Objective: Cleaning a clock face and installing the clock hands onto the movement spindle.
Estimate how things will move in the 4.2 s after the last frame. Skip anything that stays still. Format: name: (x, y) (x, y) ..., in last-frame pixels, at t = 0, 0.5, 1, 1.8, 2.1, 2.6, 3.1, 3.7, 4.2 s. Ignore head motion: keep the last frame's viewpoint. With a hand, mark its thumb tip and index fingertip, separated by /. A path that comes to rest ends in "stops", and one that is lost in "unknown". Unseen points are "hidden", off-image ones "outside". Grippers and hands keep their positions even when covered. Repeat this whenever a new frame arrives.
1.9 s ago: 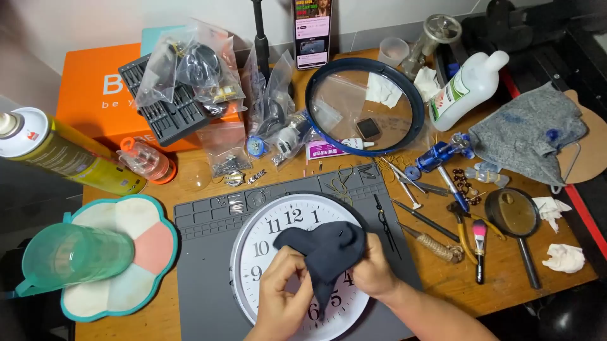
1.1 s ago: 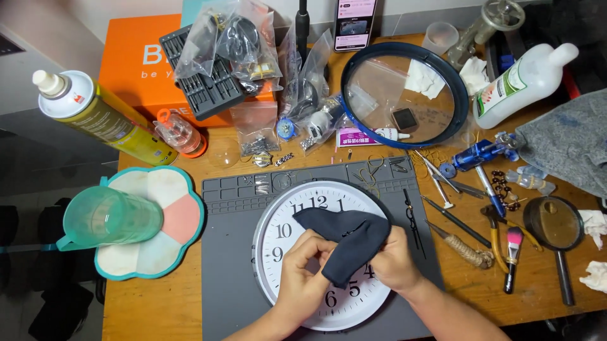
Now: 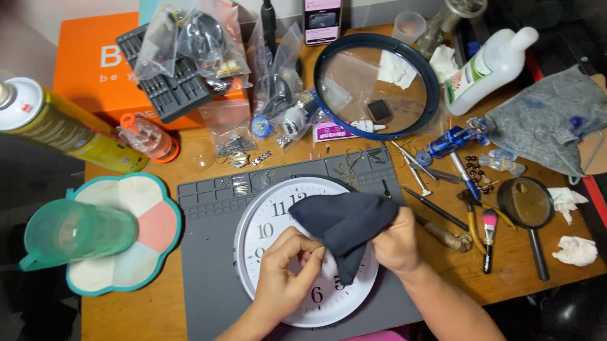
dark cleaning cloth: (345, 225) (333, 233) (319, 245) (338, 216) (355, 218) (350, 233) (485, 284) (431, 275) (431, 275)
short ornate black hour hand: (323, 235) (316, 238) (317, 238) (319, 237) (317, 241) (326, 245) (267, 219) (307, 238) (301, 241)
left hand: (320, 251)/(319, 260) (297, 246)/(298, 250) (300, 239)/(302, 235) (314, 244)/(315, 249) (301, 243)/(309, 244) (315, 252)/(313, 249) (261, 226)/(265, 226) (301, 241)/(310, 247) (299, 245)/(299, 231)
right hand: (358, 224)/(354, 213) (344, 235)/(342, 236) (329, 245)/(340, 253) (346, 217)/(339, 214) (383, 219)/(381, 197) (355, 244)/(353, 236) (502, 283)/(500, 266) (362, 237)/(356, 228) (306, 244)/(310, 257)

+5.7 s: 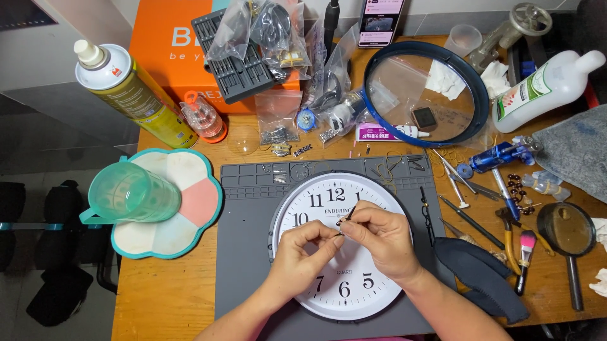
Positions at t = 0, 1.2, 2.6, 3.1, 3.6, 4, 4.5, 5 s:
short ornate black hour hand: (343, 222) (344, 220) (346, 221) (347, 222) (352, 228) (331, 223) stops
left hand: (340, 240)/(337, 247) (342, 240)/(343, 246) (342, 240)/(343, 246) (343, 243)/(343, 248) (342, 241)/(345, 246) (320, 221)/(318, 202) (323, 217)/(326, 216) (325, 219)/(326, 218)
right hand: (344, 227)/(348, 232) (338, 229)/(346, 240) (337, 230)/(351, 240) (342, 227)/(351, 239) (393, 192)/(386, 192) (343, 230)/(334, 223) (336, 231)/(334, 216) (328, 232)/(324, 239)

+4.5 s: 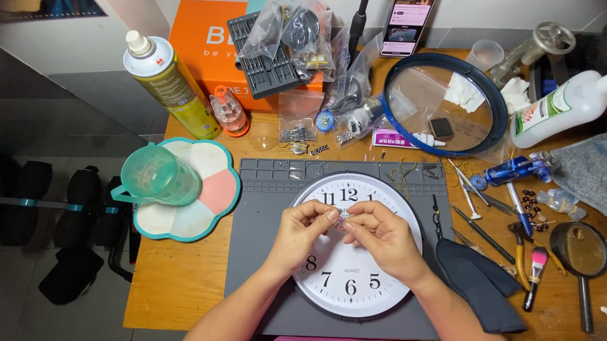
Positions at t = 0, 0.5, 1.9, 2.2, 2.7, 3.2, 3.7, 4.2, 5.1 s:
short ornate black hour hand: (341, 218) (341, 220) (327, 210) (347, 223) (359, 254) (356, 253) (355, 253) (355, 253) (350, 252)
left hand: (339, 213)/(342, 212) (340, 215)/(341, 215) (317, 198)/(325, 201) (337, 212)/(342, 214) (343, 227)/(346, 225) (342, 238)/(349, 236) stops
right hand: (350, 228)/(349, 213) (342, 228)/(337, 235) (349, 236)/(342, 236) (355, 220)/(354, 206) (366, 251)/(360, 244) (363, 249)/(357, 245) (363, 250)/(356, 246) (360, 237)/(355, 239) (362, 239)/(354, 240)

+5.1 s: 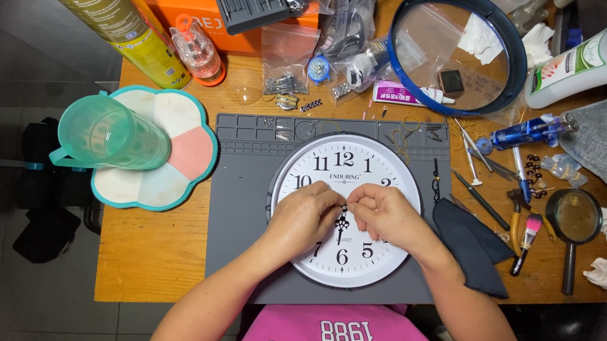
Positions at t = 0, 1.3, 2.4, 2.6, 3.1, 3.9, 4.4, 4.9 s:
short ornate black hour hand: (342, 224) (343, 224) (344, 225) (346, 225) (337, 190) (339, 192) (318, 173) (335, 190)
left hand: (335, 208)/(340, 207) (335, 208)/(338, 207) (332, 195)/(335, 195) (341, 211)/(339, 207) (327, 182)/(326, 186) (332, 184)/(329, 186) (303, 167)/(305, 174) (325, 180)/(323, 188)
right hand: (355, 209)/(347, 209) (355, 209)/(345, 209) (333, 227)/(352, 223) (337, 230)/(353, 222) (345, 201)/(337, 200) (349, 203)/(349, 211) (376, 182)/(365, 188) (349, 198)/(348, 207)

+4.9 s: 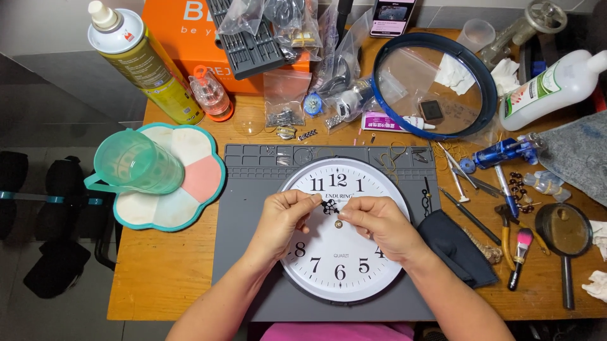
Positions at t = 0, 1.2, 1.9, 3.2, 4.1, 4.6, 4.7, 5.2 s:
short ornate black hour hand: (329, 207) (346, 236) (344, 240) (342, 242) stops
left hand: (320, 197)/(318, 206) (336, 224)/(338, 232) (336, 221)/(336, 231) (330, 227)/(330, 232) (328, 223)/(331, 228) (328, 224)/(329, 228) (326, 225)/(331, 222) (328, 225)/(333, 221)
right hand: (341, 213)/(341, 222) (344, 222)/(338, 219) stops

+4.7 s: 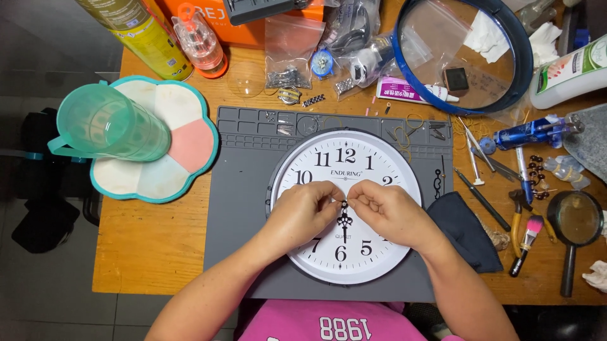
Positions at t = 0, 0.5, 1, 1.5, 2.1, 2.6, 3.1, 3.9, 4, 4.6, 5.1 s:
dark cleaning cloth: (463, 230) (463, 230) (463, 230) (463, 230) (463, 230) (507, 250) (563, 233) stops
long ornate black minute hand: (437, 184) (437, 184) (437, 184) (437, 184) (437, 184) (437, 184) (437, 184) (393, 189) (388, 189) (356, 193) (353, 171)
left hand: (333, 206)/(338, 203) (334, 207)/(340, 202) (331, 206)/(337, 208) (333, 205)/(337, 208) (320, 181)/(326, 178) (297, 163)/(305, 137) (304, 163)/(309, 145) (330, 189)/(331, 177) (357, 219)/(363, 194) (344, 212)/(348, 204) (342, 196)/(344, 191)
right hand: (357, 204)/(350, 204) (356, 205)/(349, 207) (355, 206)/(351, 209) (356, 206)/(350, 209) (468, 225)/(477, 205) (575, 256)/(580, 245) (500, 195)/(502, 189) (446, 191)/(453, 195) (407, 220)/(405, 220) outside (583, 237)/(591, 243)

